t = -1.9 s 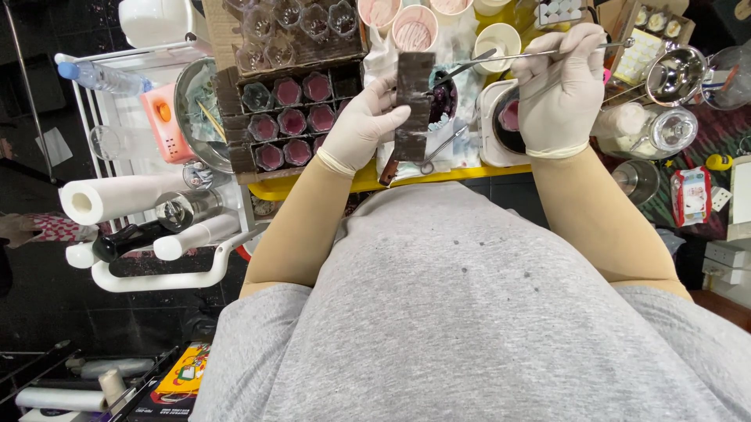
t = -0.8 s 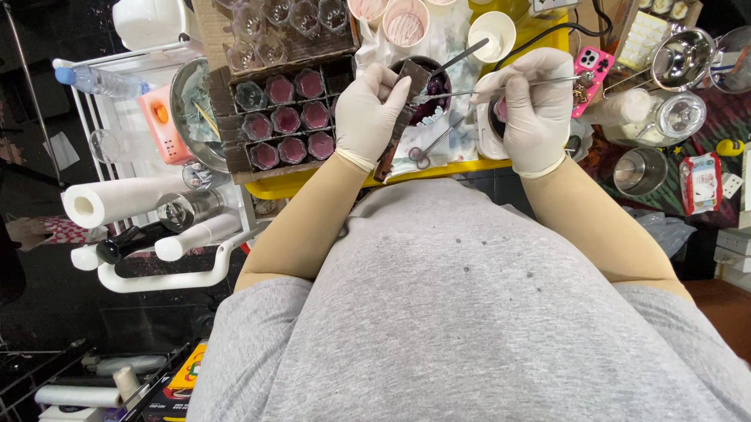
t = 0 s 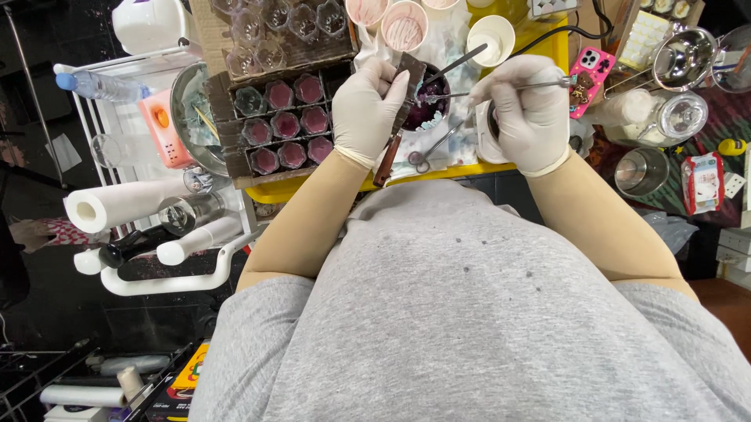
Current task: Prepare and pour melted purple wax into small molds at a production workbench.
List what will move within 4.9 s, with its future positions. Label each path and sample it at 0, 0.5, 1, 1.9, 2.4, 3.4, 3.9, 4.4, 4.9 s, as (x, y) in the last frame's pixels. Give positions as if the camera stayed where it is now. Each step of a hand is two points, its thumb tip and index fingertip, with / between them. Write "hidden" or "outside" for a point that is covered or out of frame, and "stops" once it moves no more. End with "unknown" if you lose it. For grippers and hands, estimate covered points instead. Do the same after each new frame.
dark brown cardboard strip: (402, 103) (392, 119) (392, 122) (392, 123) stops
long thin metal stirring rod: (493, 90) (480, 123) (472, 132) (474, 128) (467, 137) (464, 129) stops
left hand: (407, 75)/(395, 84) (393, 79)/(390, 86) (393, 80)/(391, 89) (392, 90)/(395, 96) (394, 87)/(389, 92) (397, 88)/(388, 93) stops
right hand: (494, 86)/(500, 80) (489, 128)/(488, 127) (476, 141)/(473, 151) (478, 145)/(466, 148) (476, 152)/(464, 156) (471, 133)/(460, 137) stops

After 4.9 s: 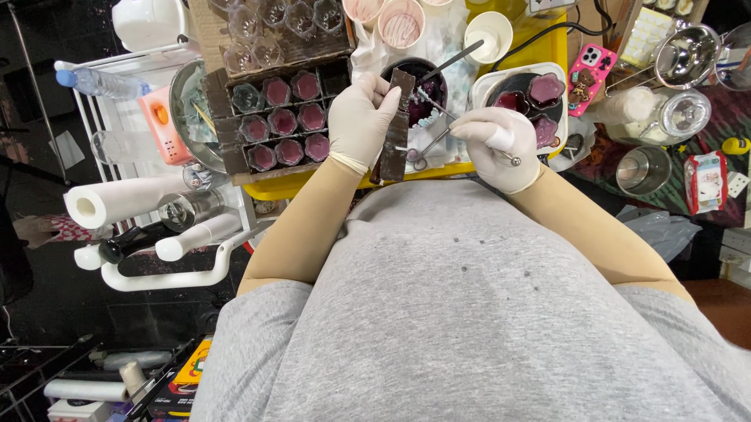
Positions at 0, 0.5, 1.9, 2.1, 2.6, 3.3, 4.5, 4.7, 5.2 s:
dark brown cardboard strip: (398, 124) (402, 123) (396, 123) (396, 120) (399, 127) (404, 109) (377, 77) (378, 72) (418, 48)
long thin metal stirring rod: (465, 125) (440, 144) (451, 124) (441, 134) (456, 112) (509, 132) (479, 118) (481, 120) (543, 105)
left hand: (398, 91)/(390, 96) (409, 95)/(397, 99) (401, 90)/(390, 96) (399, 88)/(388, 94) (402, 95)/(392, 99) (401, 73)/(395, 79) (374, 37)/(369, 42) (377, 31)/(368, 40) (424, 2)/(417, 9)
right hand: (471, 132)/(458, 134) (438, 150)/(425, 146) (449, 141)/(436, 138) (436, 149)/(425, 145) (457, 131)/(444, 127) (527, 141)/(531, 129) (495, 126)/(499, 125) (495, 129)/(499, 126) (569, 117)/(580, 100)

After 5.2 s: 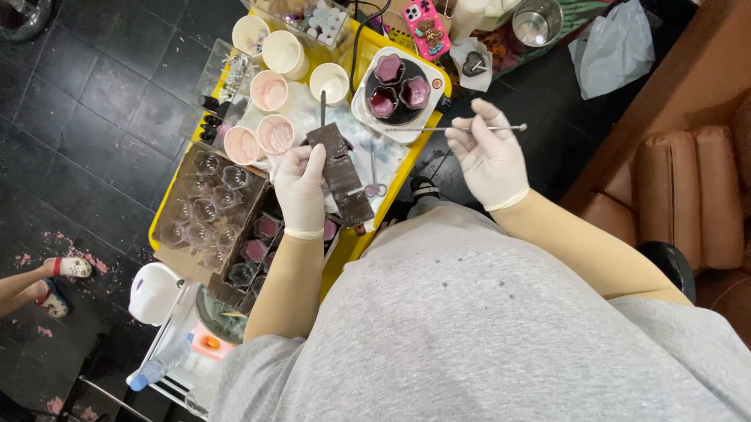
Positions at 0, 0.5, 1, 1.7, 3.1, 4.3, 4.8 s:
dark brown cardboard strip: (340, 175) (410, 134) (453, 122) (449, 120) (441, 111) (415, 112) (237, 220)
long thin metal stirring rod: (455, 129) (514, 76) (532, 65) (520, 61) (493, 80) (485, 90) (467, 90)
left hand: (318, 149)/(319, 155) (391, 111)/(388, 111) (436, 94)/(434, 95) (430, 89)/(430, 93) (422, 82)/(419, 90) (393, 84)/(389, 93) (203, 211)/(207, 219)
right hand: (481, 120)/(477, 105) (556, 53)/(544, 45) (576, 37)/(564, 35) (561, 34)/(548, 35) (522, 53)/(512, 56) (506, 63)/(497, 68) (487, 72)/(477, 79)

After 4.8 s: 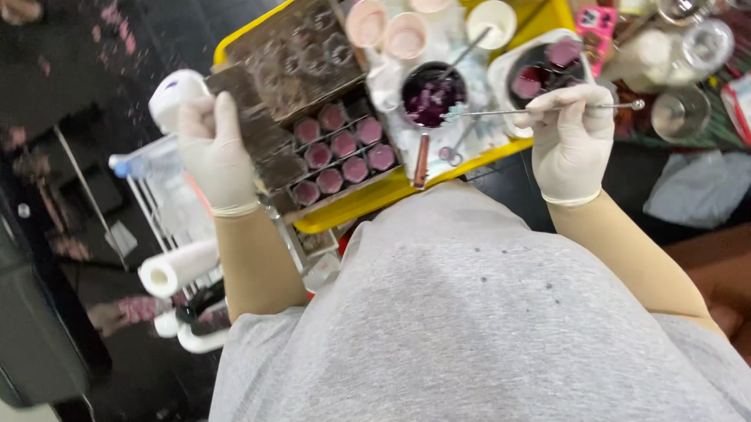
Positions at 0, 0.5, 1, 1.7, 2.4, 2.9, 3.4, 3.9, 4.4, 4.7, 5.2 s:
dark brown cardboard strip: (261, 127) (231, 185) (252, 180) stops
long thin metal stirring rod: (549, 110) (486, 104) (506, 101) (479, 108) (475, 94) (480, 85) (502, 88) (497, 91) (501, 87) (504, 87) (512, 88)
left hand: (224, 98)/(225, 107) (225, 164)/(222, 172) (220, 168)/(215, 181) (428, 115)/(433, 94) (444, 107)/(446, 106) (434, 105)/(438, 103) (417, 114)/(419, 97) (408, 121)/(377, 63) (407, 130)/(370, 72) (402, 134)/(362, 76) (393, 141)/(397, 103)
right hand: (579, 102)/(565, 104) (515, 95)/(502, 95) (545, 93)/(530, 84) (490, 102)/(497, 90) (475, 90)/(472, 90) (484, 83)/(481, 78) (507, 77)/(506, 79) (498, 86)/(495, 84) (505, 80)/(504, 78) (511, 80)/(510, 78) (519, 81)/(517, 79)

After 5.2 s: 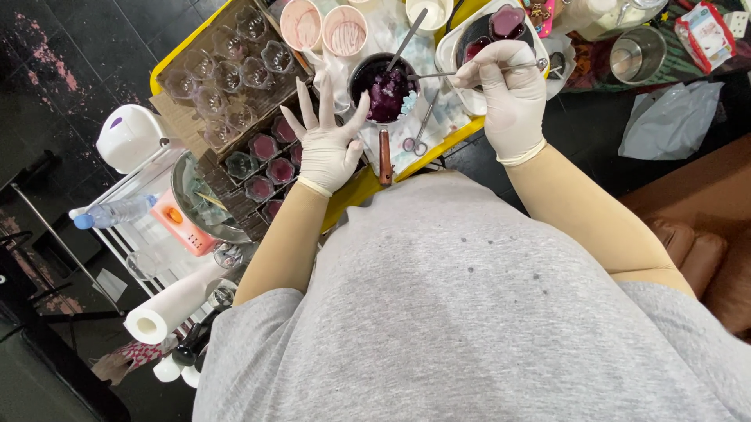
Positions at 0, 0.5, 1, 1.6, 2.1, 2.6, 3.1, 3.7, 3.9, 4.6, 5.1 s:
long thin metal stirring rod: (476, 70) (478, 68) (480, 67) (528, 103) (459, 116) (486, 107) (524, 86) (522, 107) (517, 108) (603, 56) (529, 55)
left hand: (368, 136)/(368, 98) (366, 161)/(371, 123) (342, 135)/(368, 123) (342, 89)/(397, 62) (374, 99)/(435, 77) (372, 108)/(431, 81) (354, 117)/(428, 107) (307, 114)/(333, 110) (321, 115)/(334, 108) (448, 128)/(435, 89) (464, 117)/(451, 71)
right hand: (482, 63)/(480, 61) (484, 59)/(482, 58) (491, 58)/(490, 57) (561, 92)/(535, 87) (505, 103)/(495, 104) (528, 96)/(519, 99) (579, 80)/(571, 82) (568, 102)/(545, 101) (564, 105)/(542, 103) (640, 56)/(636, 41) (535, 49)/(524, 60)

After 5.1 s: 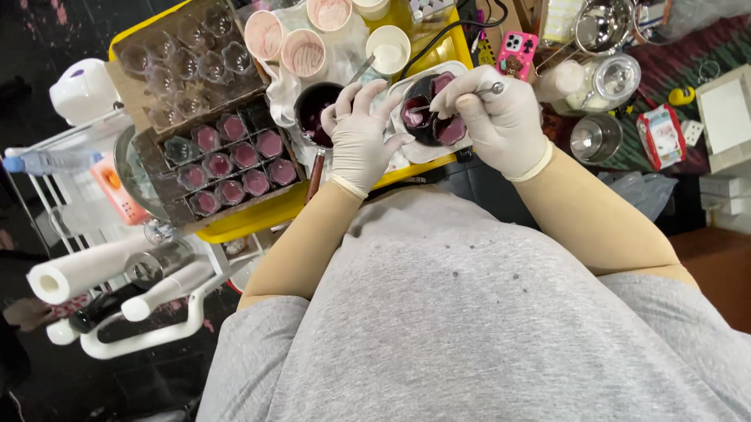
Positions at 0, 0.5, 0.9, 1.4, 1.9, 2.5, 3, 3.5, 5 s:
long thin metal stirring rod: (455, 100) (450, 99) (444, 102) (451, 98) (453, 99) (439, 80) (405, 65) (401, 70) (446, 84)
left hand: (408, 144)/(399, 99) (418, 137)/(407, 107) (422, 135)/(409, 106) (422, 138)/(406, 108) (420, 145)/(409, 98) (395, 126)/(380, 86) (371, 107)/(356, 54) (367, 106)/(353, 55) (379, 117)/(369, 77)
right hand: (459, 95)/(452, 102) (449, 95)/(443, 102) (438, 100)/(436, 106) (450, 95)/(446, 100) (457, 94)/(451, 104) (449, 73)/(440, 86) (415, 62)/(407, 70) (410, 67)/(402, 70) (476, 80)/(464, 80)

